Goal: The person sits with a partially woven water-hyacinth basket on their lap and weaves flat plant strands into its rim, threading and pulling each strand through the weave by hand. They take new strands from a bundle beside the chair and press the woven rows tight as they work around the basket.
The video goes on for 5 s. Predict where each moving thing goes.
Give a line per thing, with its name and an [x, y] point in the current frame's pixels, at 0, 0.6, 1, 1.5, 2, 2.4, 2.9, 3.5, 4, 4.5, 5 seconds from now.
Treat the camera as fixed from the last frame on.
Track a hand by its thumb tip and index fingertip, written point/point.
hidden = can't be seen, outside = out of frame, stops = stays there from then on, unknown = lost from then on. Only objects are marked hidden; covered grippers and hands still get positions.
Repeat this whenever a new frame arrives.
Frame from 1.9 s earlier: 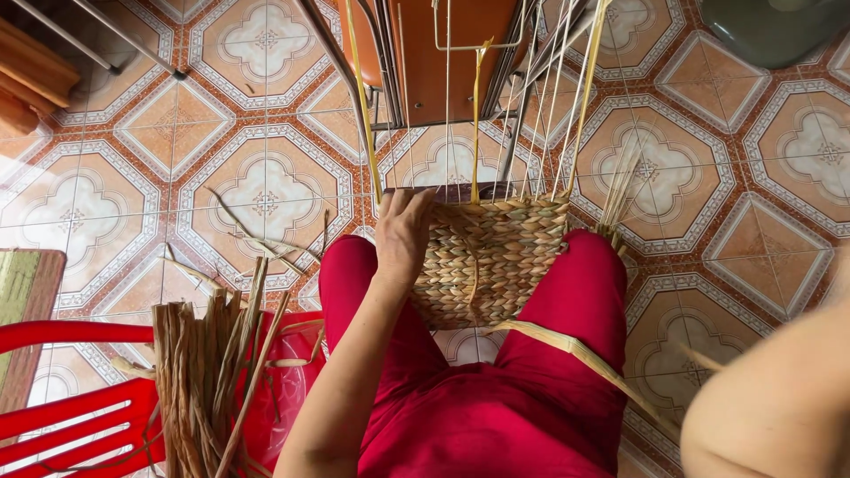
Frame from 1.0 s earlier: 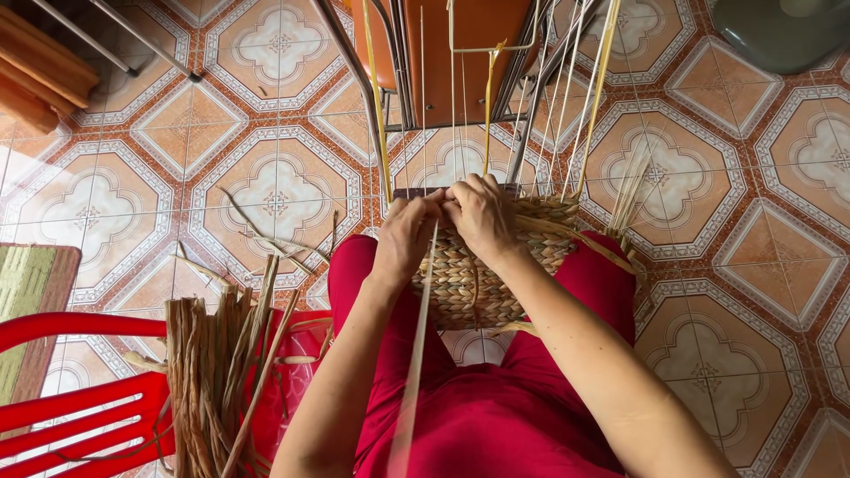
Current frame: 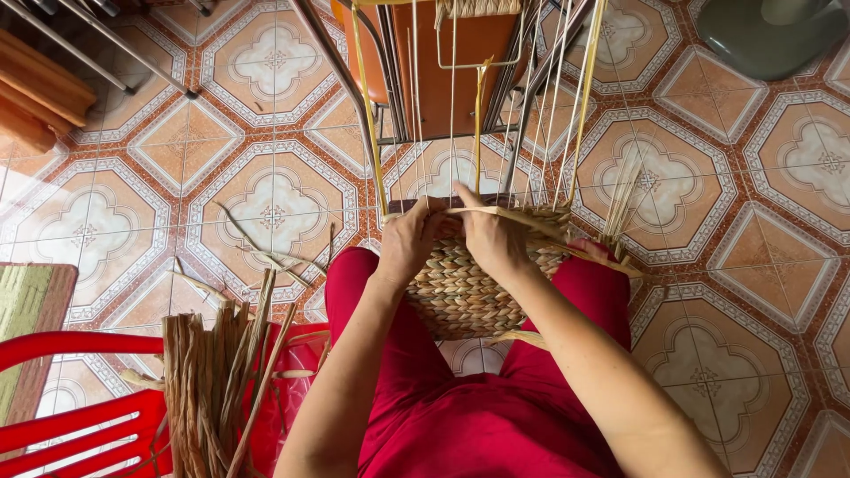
long wide greenish-tan plant strand: [534, 340] [534, 340] [534, 340] [534, 340] [573, 353] [547, 273] [671, 194] [622, 199] [577, 206] [573, 223] [575, 225]
narrow orange-tan plant strand: [545, 228] [535, 258] [527, 254] [539, 261] [534, 275] [513, 261] [532, 273] [525, 271] [531, 271] [513, 262] [488, 249]
short thin tan plant strand: hidden [548, 160] [514, 210] [536, 232] [537, 236] [527, 229] [529, 232] [535, 235] [535, 234] [552, 249] [570, 265]
left hand: [440, 210]/[439, 208] [454, 202]/[447, 204] [455, 199]/[451, 206] [444, 203]/[443, 200] [445, 198]/[442, 195] [446, 201]/[444, 198] [442, 202]/[440, 197] [435, 215]/[453, 210] [450, 216]/[449, 215] [440, 205]/[442, 194] [446, 214]/[441, 212]
right hand: [463, 211]/[458, 193] [497, 212]/[491, 196] [503, 216]/[512, 212] [489, 254]/[503, 237] [510, 341]/[516, 319] [536, 280]/[526, 275] [748, 153]/[731, 148] [706, 197]/[689, 185] [632, 209]/[619, 222] [493, 202]/[498, 198] [471, 217]/[475, 213]

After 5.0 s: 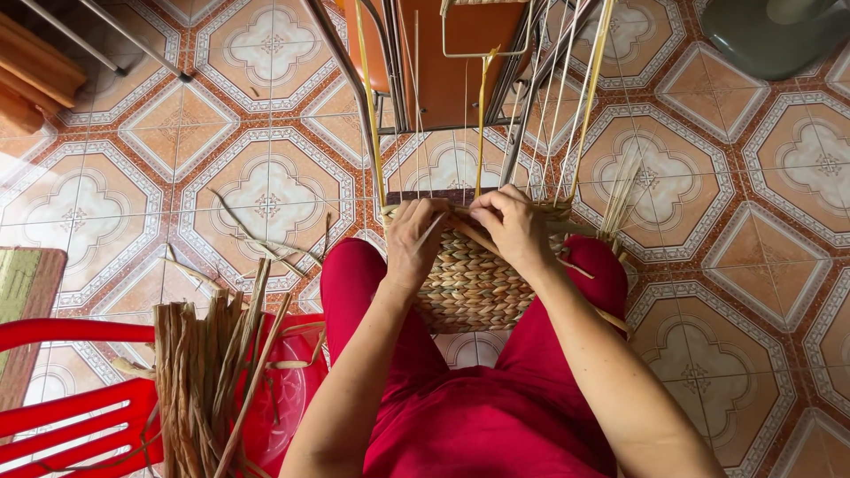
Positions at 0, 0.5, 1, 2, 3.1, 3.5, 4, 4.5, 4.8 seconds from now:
long wide greenish-tan plant strand: [579, 224] [566, 224] [568, 225] [590, 230] [586, 233] [540, 232] [526, 208] [615, 252] [584, 283]
narrow orange-tan plant strand: [489, 247] [509, 273] [463, 233] [541, 226] [569, 253] [562, 244] [526, 228] [520, 227] [492, 218]
short thin tan plant strand: [571, 266] [576, 270] [579, 267] [585, 274] hidden hidden [633, 200] [536, 196] [525, 152]
left hand: [447, 211]/[442, 209] [444, 226]/[442, 224] [446, 209]/[440, 211] [454, 204]/[453, 202] [462, 199]/[463, 192] [463, 197]/[460, 196] [478, 212]/[481, 205] [473, 200]/[461, 206] [475, 201]/[463, 204]
right hand: [473, 214]/[476, 211] [463, 208]/[461, 198] [457, 211]/[464, 206] [476, 198]/[472, 181] [489, 227]/[499, 217] [486, 230]/[491, 226] [528, 195]/[515, 196] [590, 218]/[574, 224] [508, 199]/[505, 184]

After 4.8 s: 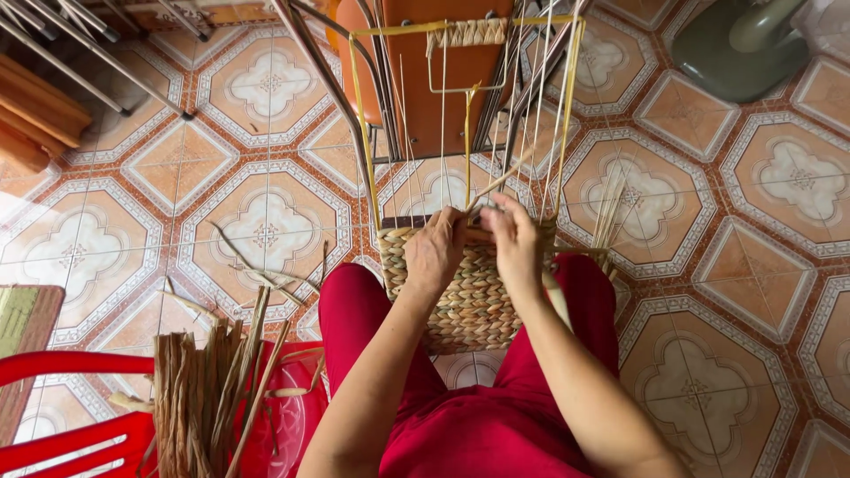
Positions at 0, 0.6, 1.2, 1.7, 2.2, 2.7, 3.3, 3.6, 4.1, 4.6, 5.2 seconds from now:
long wide greenish-tan plant strand: [558, 299] [509, 122] [496, 151] [484, 159] [542, 187] [592, 252] [578, 249] [568, 245] [546, 236] [541, 242] [535, 249]
narrow orange-tan plant strand: [483, 236] hidden hidden [499, 244] [508, 247] [512, 250] [525, 259] [549, 282] [591, 181] [631, 151] [547, 225]
short thin tan plant strand: [511, 173] [479, 166] [447, 168] hidden hidden hidden hidden [569, 275] [566, 274] [537, 297] [531, 279]
left hand: [465, 221]/[454, 224] [459, 225]/[453, 222] [465, 213]/[456, 221] [454, 217]/[456, 218] [400, 229]/[396, 221] [386, 238]/[382, 231] [459, 216]/[468, 212] [469, 214]/[475, 220] [487, 220]/[477, 223] [476, 213]/[473, 211] [484, 208]/[485, 209]
right hand: [497, 217]/[494, 203] [468, 204]/[464, 198] [480, 203]/[472, 193] [516, 207]/[512, 205] [556, 231]/[548, 235] [636, 240]/[619, 243] [537, 273]/[548, 263] [591, 322]/[593, 285] [580, 213]/[574, 213] [507, 217]/[499, 214] [542, 233]/[556, 235]

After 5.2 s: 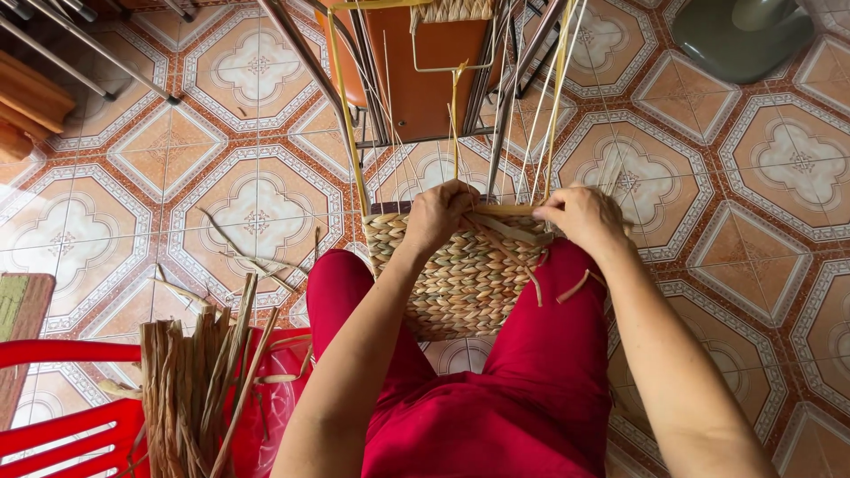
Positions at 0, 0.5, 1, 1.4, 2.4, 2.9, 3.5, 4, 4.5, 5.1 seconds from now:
long wide greenish-tan plant strand: [525, 235] [560, 219] [552, 221] [539, 183] [516, 295] [468, 296] [471, 279] [454, 249] [548, 206] [533, 215]
narrow orange-tan plant strand: [538, 211] [608, 249] [610, 256] [571, 227] hidden hidden hidden hidden [511, 231] [513, 229]
short thin tan plant strand: [521, 266] [520, 212] [520, 160] [506, 144] [511, 151] [509, 147] [506, 148] [508, 145] hidden hidden
right hand: [532, 219]/[546, 220] [513, 224]/[502, 222] [503, 223]/[502, 216] [503, 202]/[508, 184] [523, 219]/[510, 214] [498, 236]/[484, 232] [507, 233]/[495, 221] [494, 238]/[482, 213] [543, 204]/[550, 179] [531, 220]/[548, 208]

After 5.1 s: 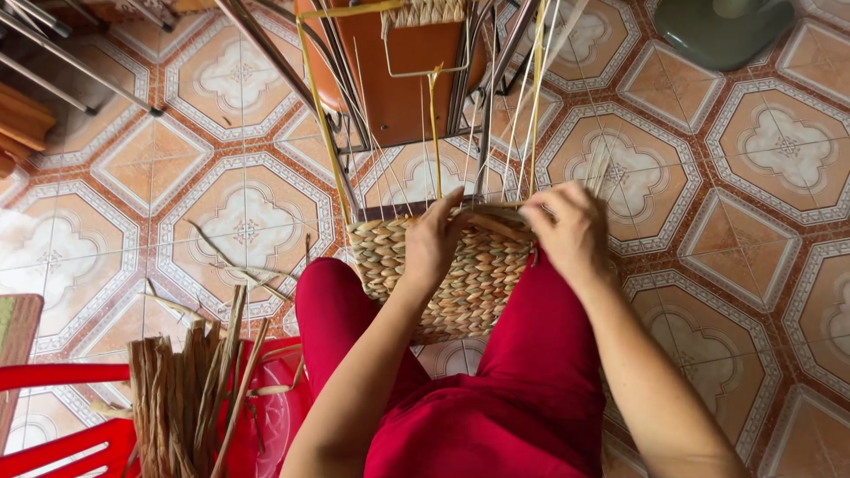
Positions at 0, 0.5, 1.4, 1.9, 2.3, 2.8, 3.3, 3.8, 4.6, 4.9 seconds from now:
partially woven water-hyacinth basket: [458, 271] [453, 272] [455, 263] [459, 261] [470, 265] [471, 265] [471, 267] [438, 263] stops
long wide greenish-tan plant strand: [521, 215] [547, 229] [493, 217] [515, 218] [517, 213] [528, 198] [540, 175] [572, 257] [542, 219] [526, 226]
left hand: [465, 210]/[460, 196] [470, 194]/[464, 193] [473, 190]/[471, 194] [463, 179]/[472, 190] [479, 206]/[471, 188] [502, 208]/[499, 206] [489, 201]/[488, 198] [495, 200]/[491, 202] [495, 208]/[490, 197] [505, 198]/[503, 201]
right hand: [520, 219]/[537, 207] [522, 241]/[516, 231] [527, 177]/[517, 176] [532, 212]/[539, 213] [523, 217]/[541, 200] [528, 199]/[525, 187] [512, 180]/[508, 178] [528, 206]/[524, 202] [555, 217]/[562, 211] [538, 239]/[547, 234]

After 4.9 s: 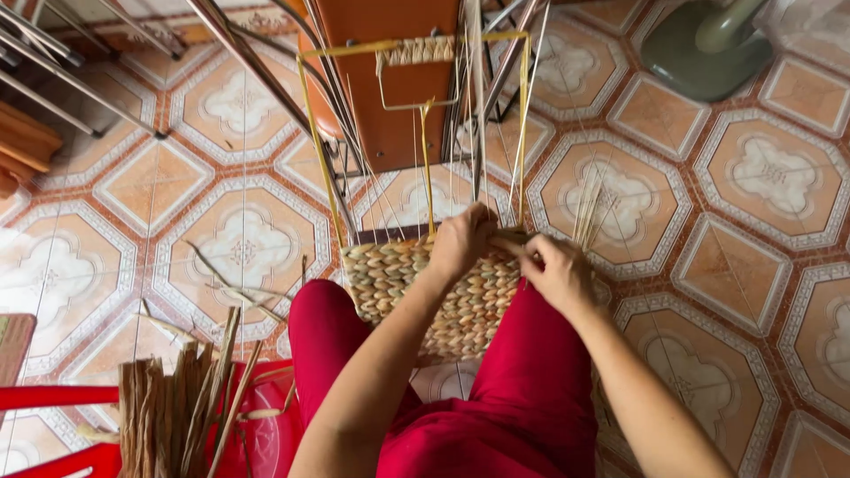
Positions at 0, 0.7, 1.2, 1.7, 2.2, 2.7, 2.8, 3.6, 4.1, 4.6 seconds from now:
long wide greenish-tan plant strand: [511, 244] [511, 238] [520, 248] [517, 240] [524, 245] [607, 223] [535, 218] [465, 120] [506, 158] [614, 188]
narrow orange-tan plant strand: hidden [548, 218] [601, 196] [557, 182] [602, 280] [632, 266] hidden hidden hidden hidden
left hand: [490, 218]/[489, 220] [488, 220]/[481, 214] [497, 217]/[485, 223] [504, 210]/[494, 213] [493, 207]/[488, 204] [508, 214]/[492, 225] [508, 215]/[492, 226] [503, 216]/[496, 206] [505, 213]/[490, 225] [516, 218]/[513, 210]
right hand: [524, 257]/[532, 252] [511, 210]/[505, 203] [534, 209]/[519, 200] [533, 230]/[534, 226] [520, 251]/[521, 240] [555, 208]/[558, 210] [549, 215]/[550, 216] [510, 196]/[512, 190] [526, 201]/[519, 198] [582, 188]/[563, 197]

